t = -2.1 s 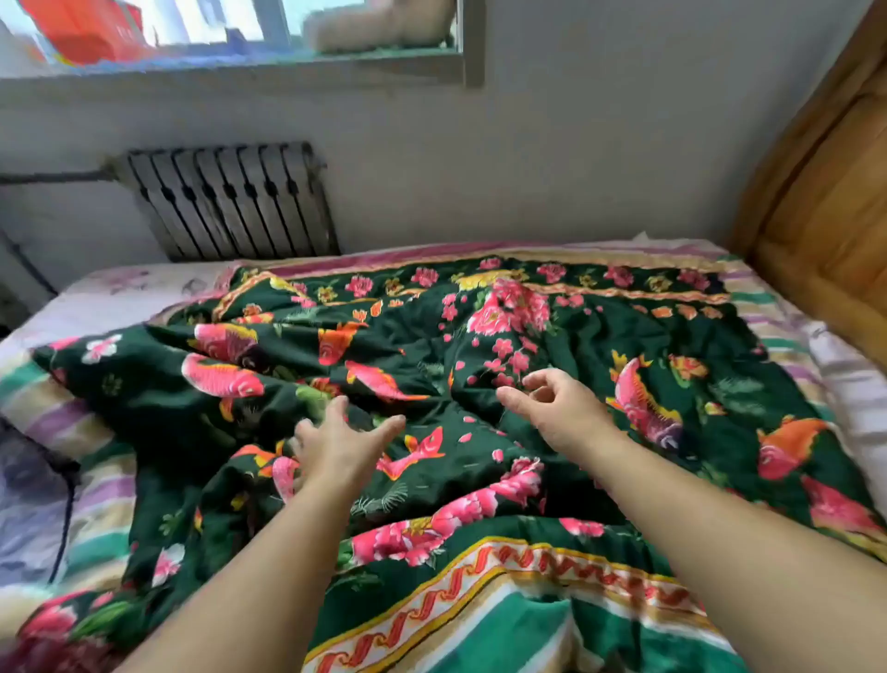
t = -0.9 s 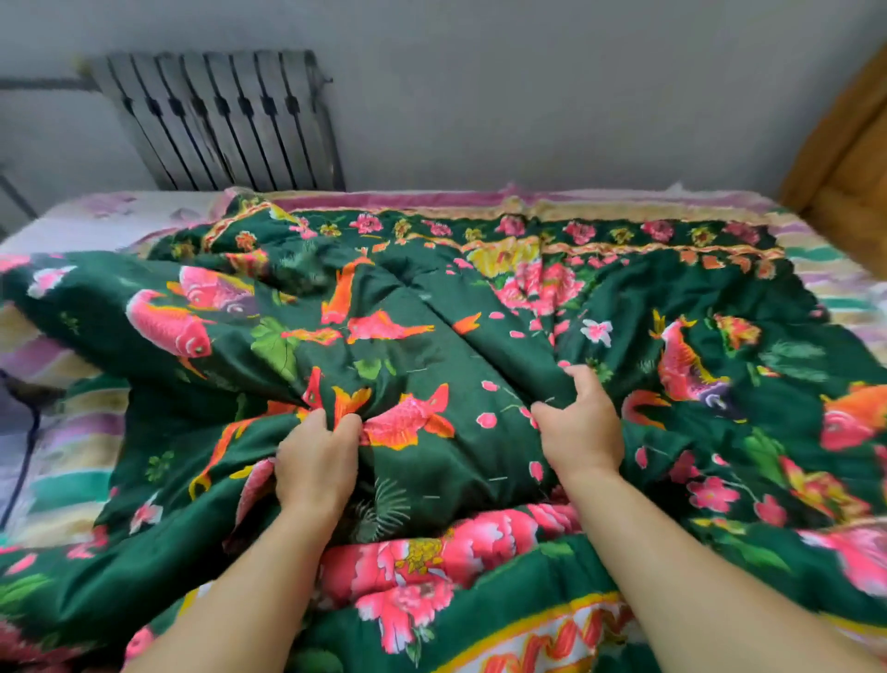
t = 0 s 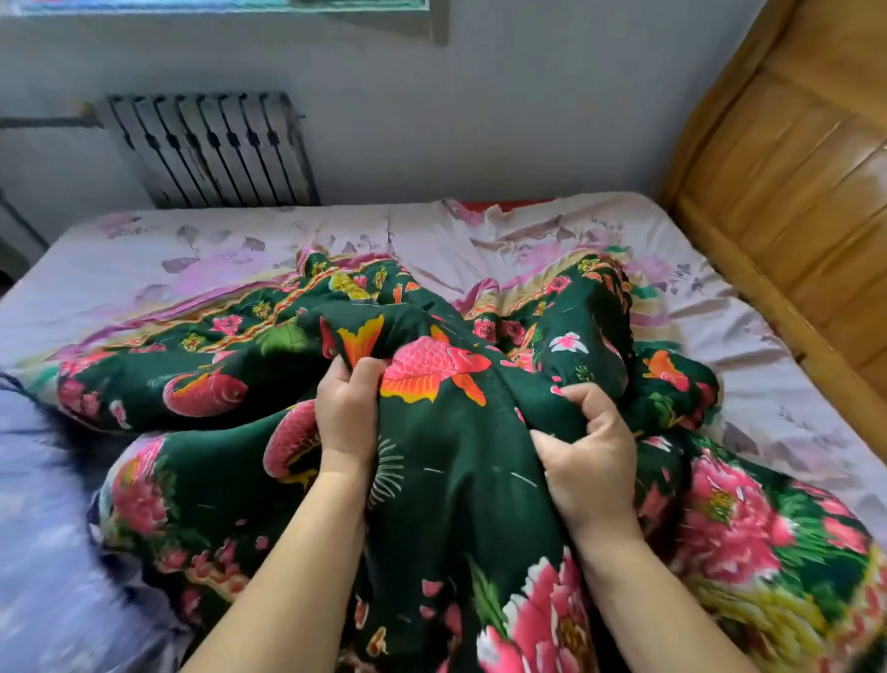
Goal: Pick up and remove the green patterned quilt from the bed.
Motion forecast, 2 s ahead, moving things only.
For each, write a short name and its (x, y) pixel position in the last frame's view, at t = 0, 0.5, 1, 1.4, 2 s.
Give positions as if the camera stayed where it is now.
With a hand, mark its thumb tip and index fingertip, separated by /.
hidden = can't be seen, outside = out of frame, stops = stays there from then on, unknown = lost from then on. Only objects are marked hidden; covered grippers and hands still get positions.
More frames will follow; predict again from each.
green quilt with fish and flower pattern: (450, 451) (469, 450) (468, 474) (468, 479) (453, 517)
left hand: (384, 351)/(380, 367) (496, 453)/(403, 414) (466, 509)/(405, 459) (493, 474)/(389, 439) (407, 466)/(360, 418)
right hand: (512, 431)/(537, 405) (524, 460)/(556, 433) (494, 484)/(513, 414) (518, 471)/(530, 445) (519, 526)/(523, 502)

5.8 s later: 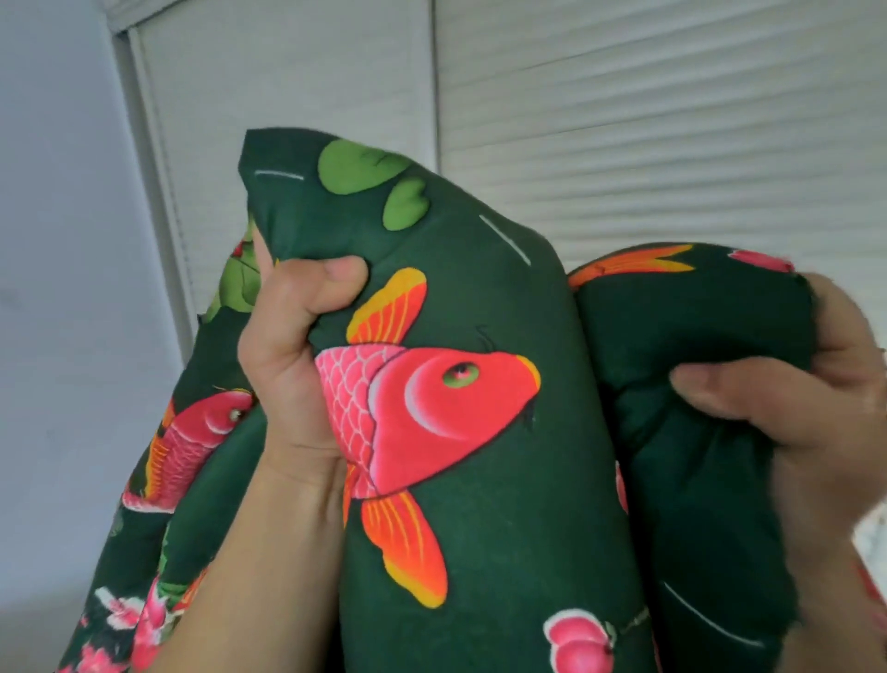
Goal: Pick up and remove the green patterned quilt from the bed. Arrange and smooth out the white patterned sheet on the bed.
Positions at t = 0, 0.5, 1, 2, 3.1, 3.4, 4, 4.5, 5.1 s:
green quilt with fish and flower pattern: hidden (635, 432) (577, 518) (559, 586) (362, 613) (362, 613) hidden hidden hidden

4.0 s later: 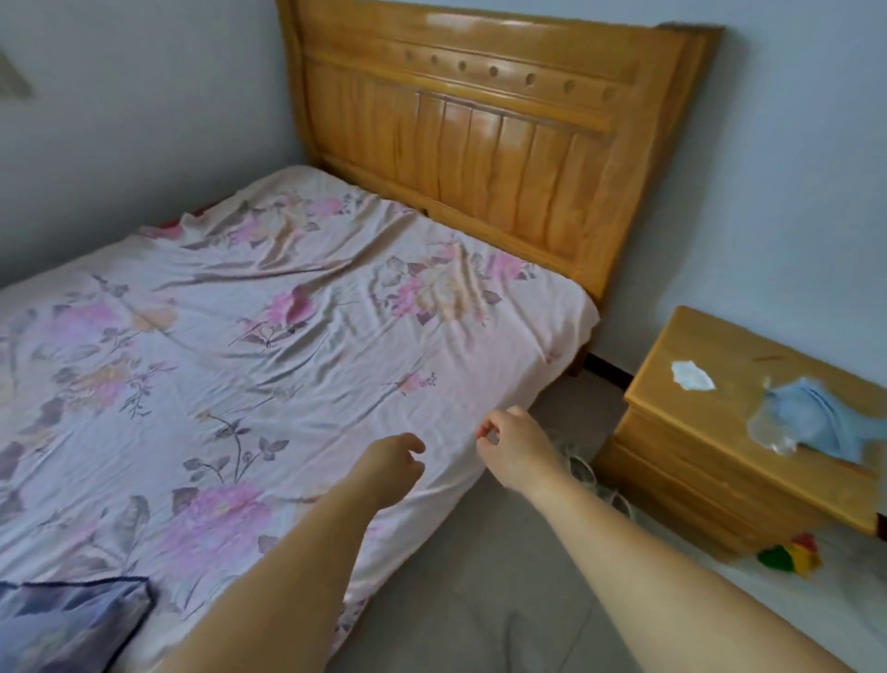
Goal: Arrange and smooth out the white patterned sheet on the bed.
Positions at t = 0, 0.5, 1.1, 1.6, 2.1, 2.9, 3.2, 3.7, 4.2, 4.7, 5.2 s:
white floral bed sheet: (263, 368) (263, 368) (263, 368) (318, 305) (309, 299) (295, 279) (299, 283) (311, 277) (284, 256) (278, 270) (292, 266)
left hand: (419, 459)/(423, 445) (434, 352)/(431, 350) (430, 289)/(428, 292) (396, 304)/(387, 297) (362, 279)/(348, 274) (339, 259)/(325, 257) (344, 265)/(331, 268) (308, 236)/(297, 235) (308, 237)/(294, 234) (309, 245)/(299, 246) (273, 222)/(259, 222)
right hand: (483, 433)/(480, 436) (507, 322)/(504, 328) (467, 277)/(465, 285) (401, 288)/(387, 286) (356, 273)/(350, 272) (326, 212)/(324, 210) (326, 243)/(324, 235) (299, 224)/(302, 219) (302, 182)/(293, 190) (283, 221)/(283, 215) (274, 214)/(272, 207)

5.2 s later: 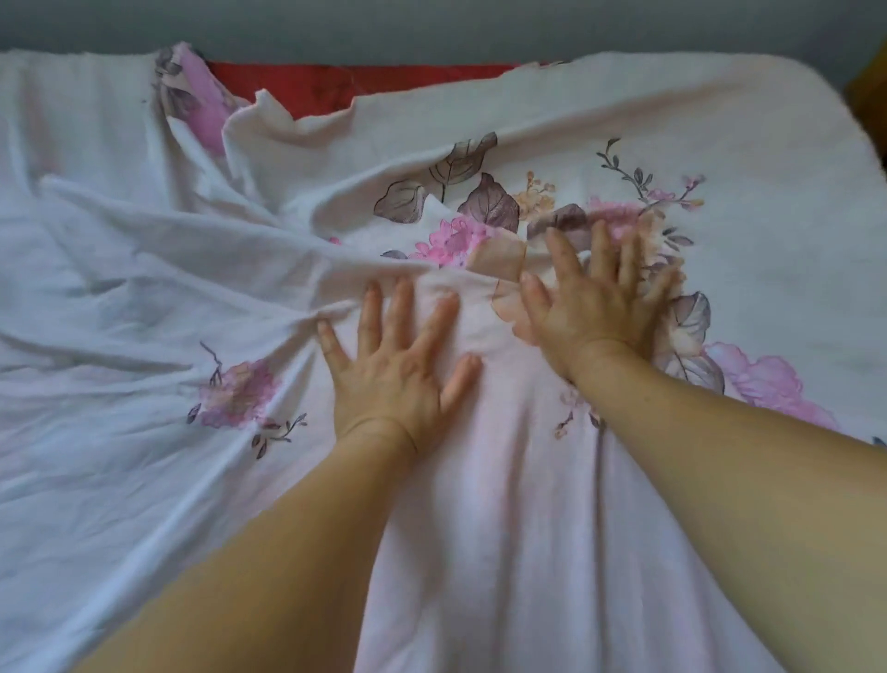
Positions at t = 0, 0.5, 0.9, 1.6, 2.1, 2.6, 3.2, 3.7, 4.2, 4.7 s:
white floral bed sheet: (457, 416) (328, 315) (313, 306) (438, 271) (480, 244) (493, 200) (526, 240) (530, 231) (569, 243) (613, 254)
left hand: (472, 355)/(444, 283) (468, 300)/(427, 254) (459, 305)/(425, 269) (468, 157)/(445, 114) (472, 135)/(452, 109) (474, 135)/(447, 119) (478, 135)/(448, 114) (481, 136)/(451, 115) (481, 138)/(447, 118) (669, 113)/(652, 75)
right hand: (527, 272)/(550, 228) (432, 140)/(424, 142) (499, 87)/(516, 68) (482, 119)/(499, 87) (562, 33)/(563, 22) outside (717, 71)/(731, 79) (753, 32)/(768, 20) (689, 95)/(707, 69) (682, 87)/(694, 72)

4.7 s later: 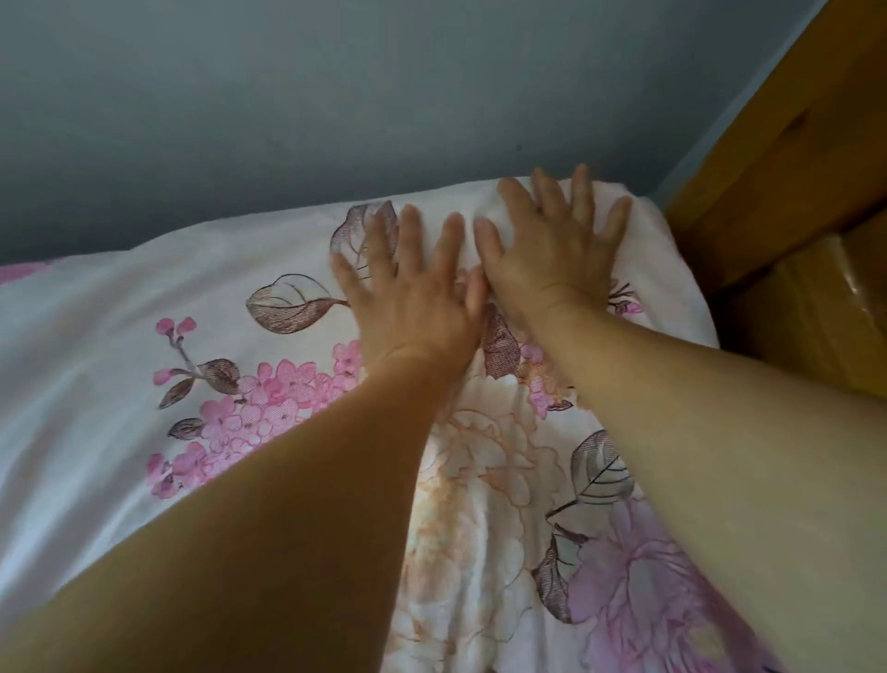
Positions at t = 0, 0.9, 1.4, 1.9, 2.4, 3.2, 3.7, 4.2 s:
white floral bed sheet: (443, 444) (473, 423) (477, 410) (468, 434) (452, 457) (406, 605) outside outside
left hand: (473, 264)/(448, 208) (474, 260)/(444, 216) (475, 258)/(442, 215) (474, 260)/(444, 217) (466, 262)/(440, 219) (368, 582)/(337, 491) (347, 572)/(328, 483) outside

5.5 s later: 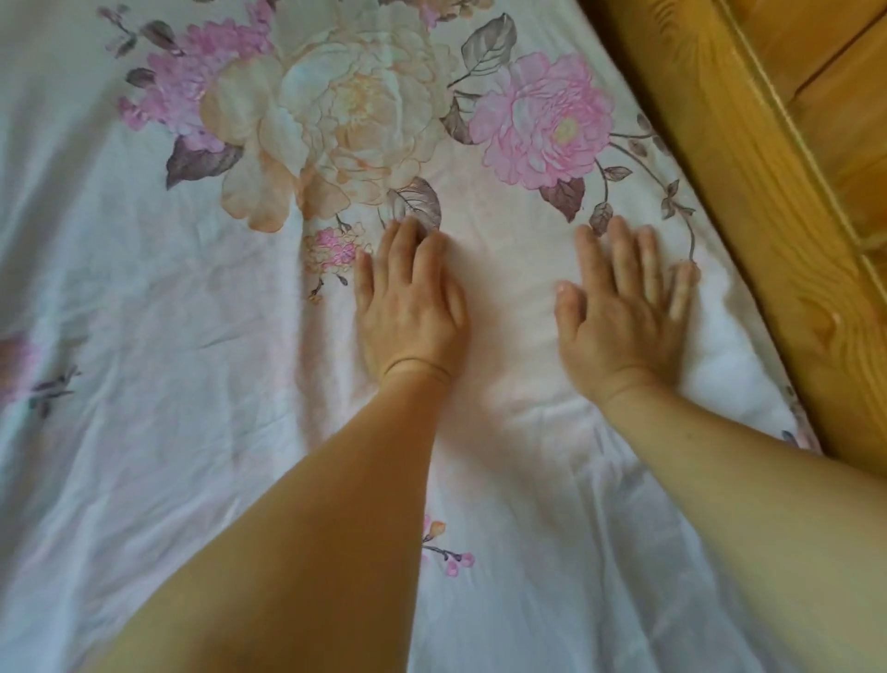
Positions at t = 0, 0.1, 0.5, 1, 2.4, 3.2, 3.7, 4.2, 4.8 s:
white floral bed sheet: (333, 347) (331, 348) (378, 369) (431, 315) (582, 602) outside outside outside outside
left hand: (444, 276)/(430, 242) (455, 286)/(441, 245) (553, 319)/(535, 271) (490, 398)/(455, 328) (558, 540)/(530, 462) outside outside outside outside
right hand: (566, 286)/(587, 228) (564, 289)/(585, 234) (570, 285)/(585, 229) (570, 283)/(581, 231) (663, 505)/(684, 438) outside outside outside outside

